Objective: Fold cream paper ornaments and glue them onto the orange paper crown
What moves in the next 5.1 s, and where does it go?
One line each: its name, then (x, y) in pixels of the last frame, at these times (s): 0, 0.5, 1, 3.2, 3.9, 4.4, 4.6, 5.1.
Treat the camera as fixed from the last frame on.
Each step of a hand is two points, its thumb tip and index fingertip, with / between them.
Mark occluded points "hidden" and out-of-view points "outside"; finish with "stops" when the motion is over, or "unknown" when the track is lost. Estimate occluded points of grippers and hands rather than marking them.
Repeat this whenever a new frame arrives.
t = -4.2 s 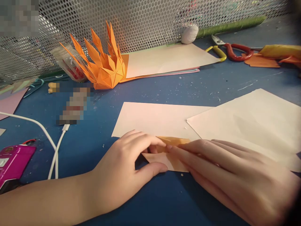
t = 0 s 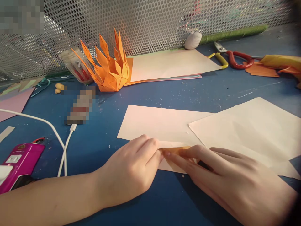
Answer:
small folded cream paper ornament: (172, 156) (173, 155) (173, 156) (171, 155) (166, 154) (165, 154) (165, 153) (166, 149)
large cream paper sheet: (250, 133) (250, 133) (250, 133) hidden (246, 131) (244, 130) (244, 130) (249, 135)
left hand: (158, 152)/(159, 157) (156, 148)/(153, 155) (156, 149)/(157, 158) (155, 161)/(151, 167) (162, 164)/(156, 168) (159, 168)/(151, 171) (161, 163)/(158, 161) (161, 151)/(152, 163)

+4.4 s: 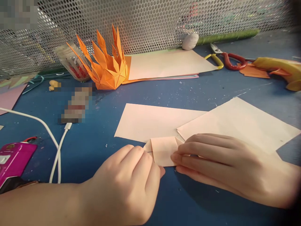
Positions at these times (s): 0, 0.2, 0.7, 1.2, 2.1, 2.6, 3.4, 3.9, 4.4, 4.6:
large cream paper sheet: (241, 127) (241, 127) (246, 132) (246, 133) (246, 140) stops
left hand: (157, 167)/(149, 169) (159, 161)/(156, 160) (159, 149)/(150, 162) (155, 148)/(155, 160) (150, 146)/(146, 159) (143, 149)/(161, 160) (148, 149)/(156, 158) (151, 143)/(163, 145) (154, 142)/(161, 150) (156, 144)/(160, 155)
right hand: (182, 167)/(177, 170) (183, 164)/(177, 168) (177, 149)/(181, 159) (177, 151)/(180, 159) (176, 145)/(190, 159) (183, 155)/(174, 163) (187, 143)/(180, 151) (176, 152)/(164, 145) (178, 147)/(163, 144) (174, 150)/(164, 148)

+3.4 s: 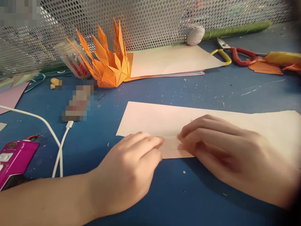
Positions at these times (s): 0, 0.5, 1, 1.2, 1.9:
small folded cream paper ornament: (171, 148) (171, 150) (173, 151) (171, 155) (171, 156)
left hand: (152, 148)/(159, 158) (154, 142)/(167, 144) (157, 141)/(164, 150) (159, 143)/(163, 155) (153, 143)/(160, 159)
right hand: (192, 142)/(185, 151) (181, 152)/(167, 144) (183, 147)/(167, 143) (178, 150)/(168, 147) (181, 147)/(172, 153)

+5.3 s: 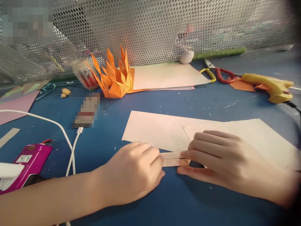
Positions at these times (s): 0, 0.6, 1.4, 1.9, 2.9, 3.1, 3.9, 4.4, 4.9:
small folded cream paper ornament: (172, 159) (158, 121) hidden hidden (177, 65) (171, 73) (156, 101) (154, 100) (155, 98)
left hand: (159, 164)/(157, 165) (156, 125)/(153, 123) unknown

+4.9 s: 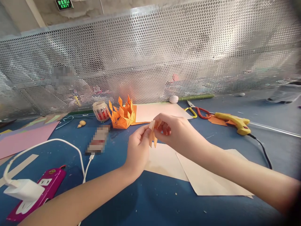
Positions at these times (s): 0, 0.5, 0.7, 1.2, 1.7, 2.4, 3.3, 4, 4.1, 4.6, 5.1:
small folded cream paper ornament: (153, 132) (151, 131) (150, 128) (148, 123) (155, 128) (153, 130) (151, 128) (152, 122) (153, 122) (160, 127) (160, 126)
left hand: (152, 126)/(159, 129) (151, 123)/(157, 127) (152, 120)/(156, 120) (152, 119)/(152, 112) (162, 128)/(156, 120) (159, 128)/(157, 128) (157, 123)/(154, 126) (157, 122)/(155, 129) (157, 123)/(155, 132) (163, 130)/(161, 138) (164, 128)/(161, 135)
right hand: (157, 130)/(157, 131) (157, 125)/(155, 130) (156, 125)/(150, 127) (156, 127)/(147, 128) (160, 125)/(160, 130) (155, 126)/(158, 130) (160, 127)/(156, 133) (156, 125)/(158, 122) (156, 125)/(159, 126) (161, 137)/(162, 136) (160, 135)/(168, 128)

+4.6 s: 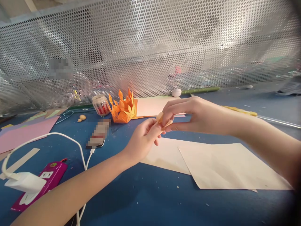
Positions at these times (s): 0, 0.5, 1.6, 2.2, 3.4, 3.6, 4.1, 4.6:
small folded cream paper ornament: (162, 120) (162, 118) (163, 122) (154, 129) (158, 132) (153, 127) (172, 139) (166, 166)
left hand: (165, 123)/(163, 131) (166, 121)/(163, 128) (176, 125)/(172, 132) (169, 130)/(163, 136) (167, 131)/(160, 135) (158, 124)/(154, 129) (183, 149)/(169, 149) (176, 175)/(169, 147)
right hand: (164, 130)/(164, 130) (162, 128)/(171, 121) (167, 129)/(167, 124) (160, 130)/(162, 129) (157, 124)/(152, 120) (155, 129)/(160, 121) (171, 136)/(172, 140) (168, 155)/(170, 156)

